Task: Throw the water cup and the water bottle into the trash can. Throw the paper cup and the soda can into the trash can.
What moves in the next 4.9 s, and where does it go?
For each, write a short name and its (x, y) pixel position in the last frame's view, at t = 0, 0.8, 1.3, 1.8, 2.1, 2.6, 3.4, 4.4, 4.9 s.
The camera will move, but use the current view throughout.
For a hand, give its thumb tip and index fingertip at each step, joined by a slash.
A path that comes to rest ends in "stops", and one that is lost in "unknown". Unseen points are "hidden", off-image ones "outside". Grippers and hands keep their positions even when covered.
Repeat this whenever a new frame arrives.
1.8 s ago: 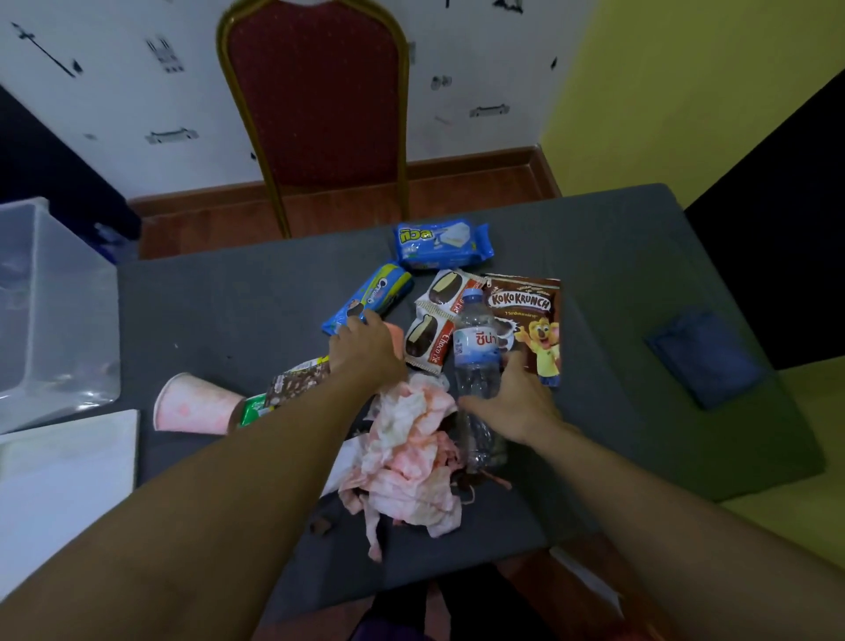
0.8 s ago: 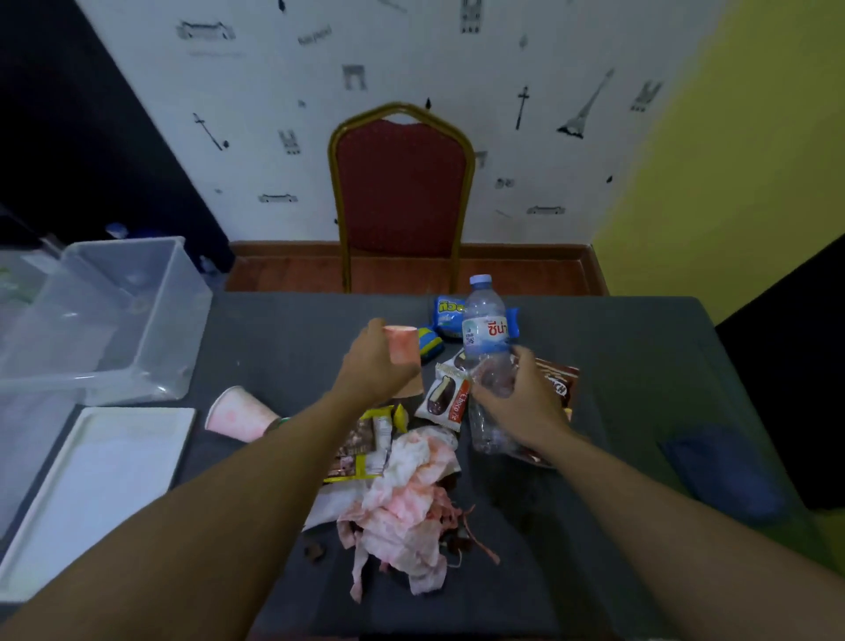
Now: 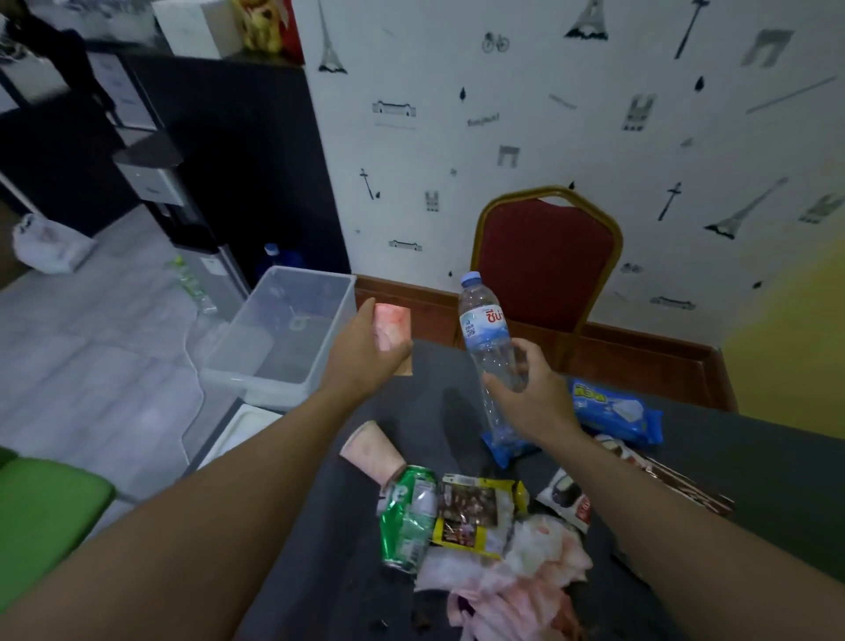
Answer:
pink-stained paper cup: (393, 336) (273, 325) (180, 376) (124, 432) (148, 465) (213, 508) (243, 502) stops
clear plastic water bottle: (491, 354) (357, 321) (265, 351) (191, 398) (196, 422) (255, 469) (257, 508) (257, 508) hidden
left hand: (415, 338)/(390, 309) (266, 321)/(243, 299) (158, 382)/(127, 373) (74, 423)/(50, 423) (91, 444)/(65, 450) (161, 474)/(144, 483) (164, 472)/(160, 473) (78, 378)/(75, 362) (157, 332)/(152, 307)
right hand: (484, 374)/(505, 344) (332, 336)/(356, 305) (231, 376)/(256, 338) (122, 406)/(151, 378) (118, 416)/(149, 400) (186, 455)/(209, 444) (194, 465)/(219, 450) (123, 362)/(161, 339) (213, 314)/(249, 289)

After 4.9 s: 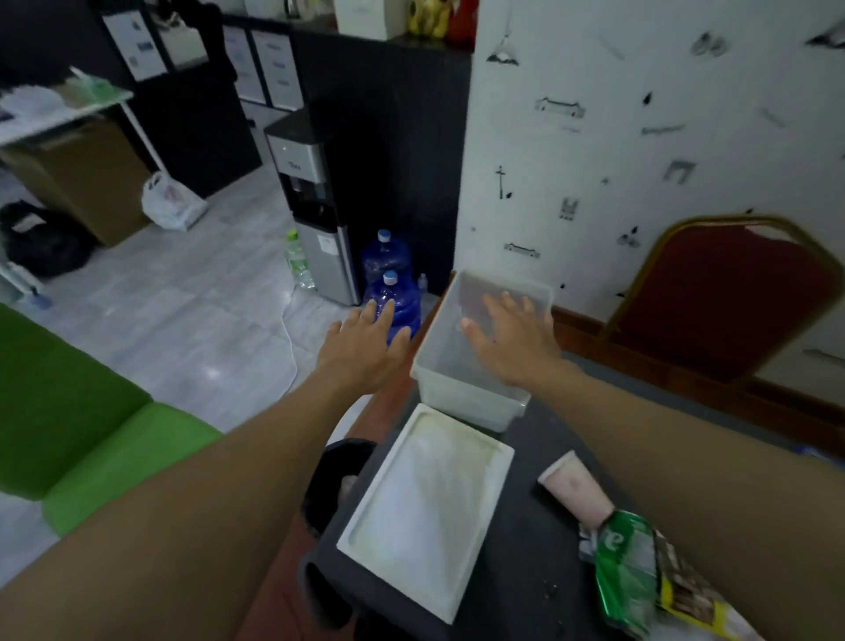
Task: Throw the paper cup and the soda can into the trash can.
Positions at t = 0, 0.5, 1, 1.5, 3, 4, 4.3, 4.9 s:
pale pink paper cup: (576, 489) (576, 489) (576, 489) (575, 487) (418, 451) (279, 443) (295, 458) (329, 488)
crushed green soda can: (626, 571) (626, 571) (626, 571) (616, 565) (479, 495) (335, 425) (347, 449) (367, 471)
left hand: (405, 327)/(389, 298) (596, 358)/(576, 316) (617, 458)/(607, 404) (572, 493)/(551, 467) (411, 459)/(404, 467) (255, 440)/(251, 441) (269, 454)/(269, 451) (305, 478)/(306, 477)
right hand: (466, 318)/(486, 294) (668, 361)/(690, 337) (690, 469)/(714, 435) (629, 552)/(641, 498) (504, 501)/(495, 457) (328, 423)/(330, 393) (340, 441)/(339, 420) (354, 463)/(358, 444)

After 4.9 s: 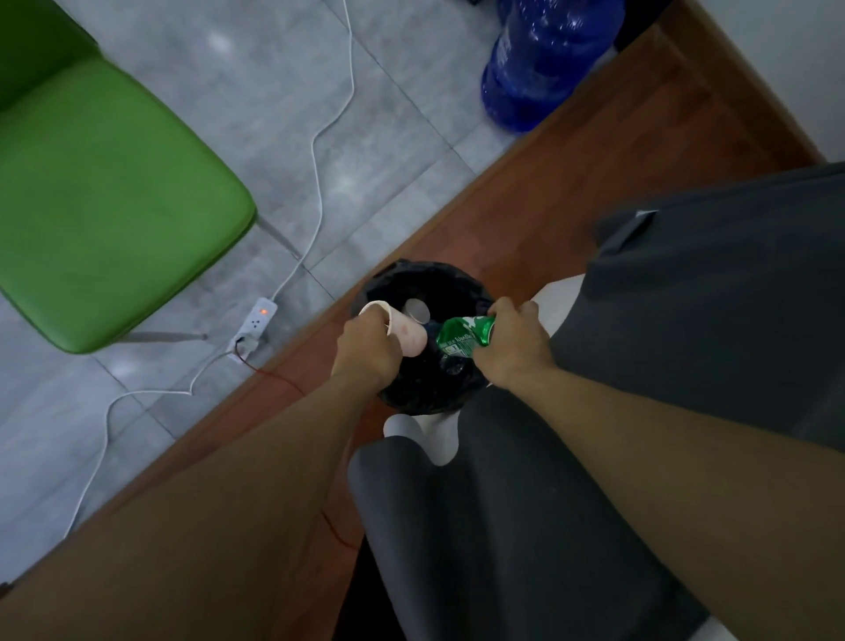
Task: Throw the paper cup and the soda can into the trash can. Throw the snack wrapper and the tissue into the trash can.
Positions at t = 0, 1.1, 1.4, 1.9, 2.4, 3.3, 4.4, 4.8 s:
crushed green soda can: (466, 334) (446, 319) (446, 319) (446, 319) hidden hidden hidden hidden
left hand: (385, 339)/(385, 332) (423, 325)/(402, 285) (469, 309)/(435, 234) unknown
right hand: (479, 350)/(492, 316) (503, 329)/(530, 274) (578, 335)/(608, 254) unknown

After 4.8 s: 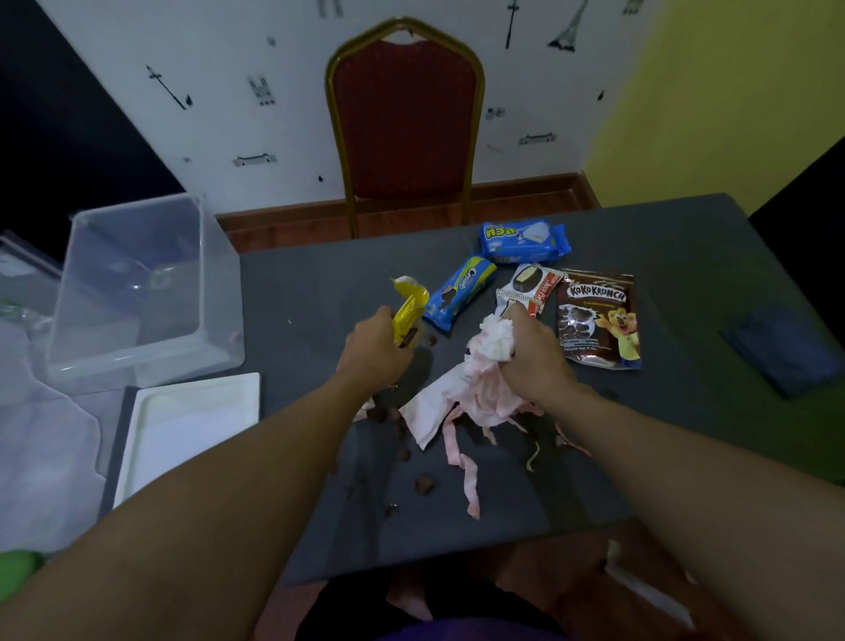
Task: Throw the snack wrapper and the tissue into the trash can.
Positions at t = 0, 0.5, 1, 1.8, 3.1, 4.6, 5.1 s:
yellow and brown snack wrapper: (408, 312) (382, 337) (372, 359) (371, 347) (377, 360) (378, 401) (374, 404)
crumpled pink and white tissue: (479, 383) (471, 376) (467, 386) (461, 362) (453, 398) (455, 359) (467, 367)
left hand: (411, 344)/(394, 335) (393, 357)/(363, 330) (381, 368)/(350, 335) (381, 355)/(350, 318) (384, 370)/(357, 329) (378, 401)/(351, 380) (369, 409)/(348, 388)
right hand: (496, 358)/(500, 332) (436, 402)/(455, 337) (440, 408)/(441, 366) (459, 350)/(460, 341) (444, 447)/(448, 383) (451, 389)/(453, 341) (462, 398)/(462, 349)

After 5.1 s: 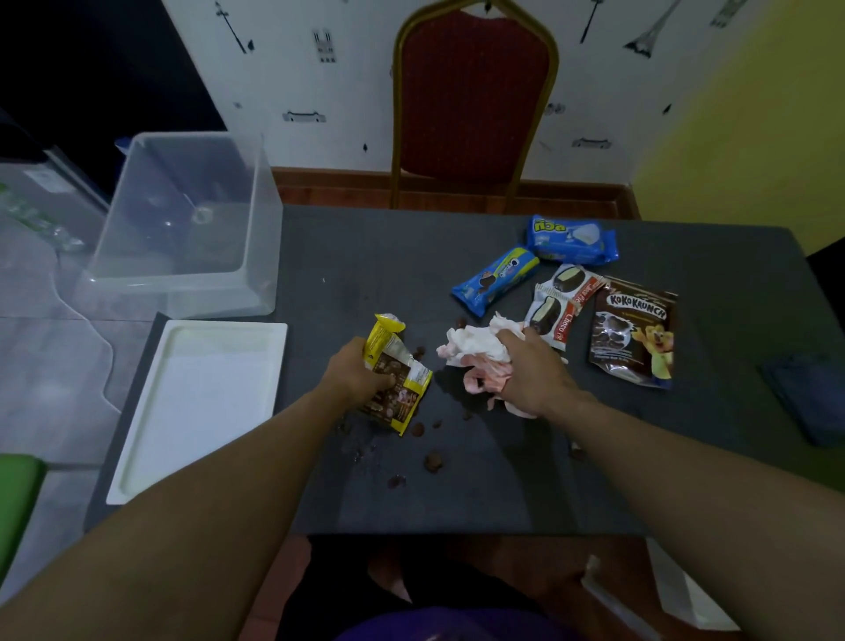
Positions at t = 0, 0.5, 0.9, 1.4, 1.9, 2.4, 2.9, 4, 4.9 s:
yellow and brown snack wrapper: (395, 375) (376, 344) (338, 328) (217, 378) (80, 435) outside (11, 433) (191, 452) (186, 442)
crumpled pink and white tissue: (486, 358) (478, 336) (420, 320) (277, 350) (112, 393) outside outside (182, 414) (180, 428)
left hand: (392, 379)/(374, 355) (378, 348)/(364, 344) (334, 343)/(321, 335) (197, 393)/(172, 379) (23, 459)/outside outside outside (156, 442)/(150, 447) (156, 444)/(139, 433)
right hand: (486, 385)/(494, 337) (476, 362)/(487, 315) (421, 339)/(425, 293) (287, 380)/(282, 327) (128, 424)/(136, 366) (32, 397)/(26, 343) (6, 380)/(12, 341) (185, 427)/(192, 405) (185, 432)/(190, 402)

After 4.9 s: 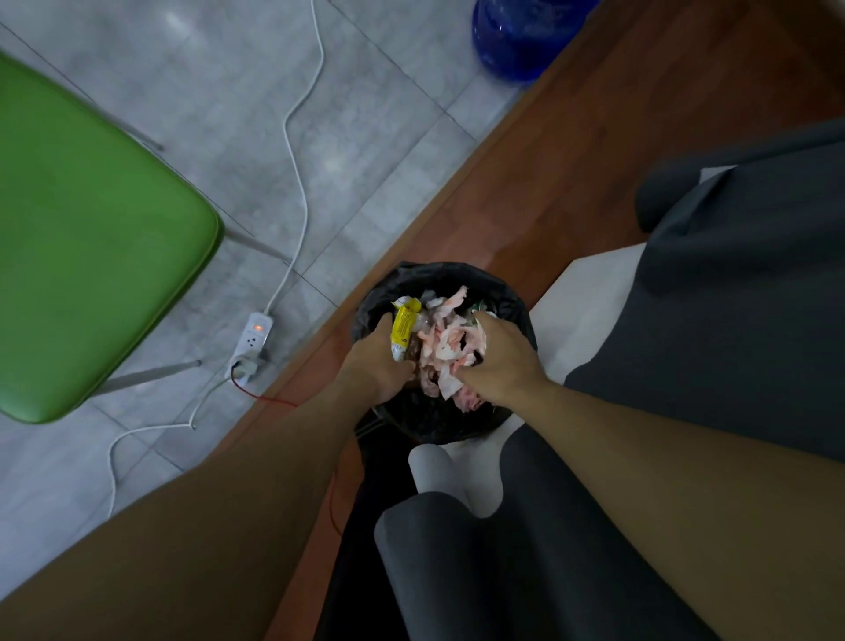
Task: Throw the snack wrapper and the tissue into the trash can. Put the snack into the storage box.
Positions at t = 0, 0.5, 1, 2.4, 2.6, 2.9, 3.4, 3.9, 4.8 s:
crumpled pink and white tissue: (449, 348) (468, 368) (468, 368) (468, 368) (468, 368) hidden hidden hidden hidden
left hand: (413, 358)/(386, 305) (426, 344)/(410, 285) (552, 285)/(436, 84) unknown
right hand: (456, 365)/(475, 308) (503, 353)/(533, 277) outside unknown

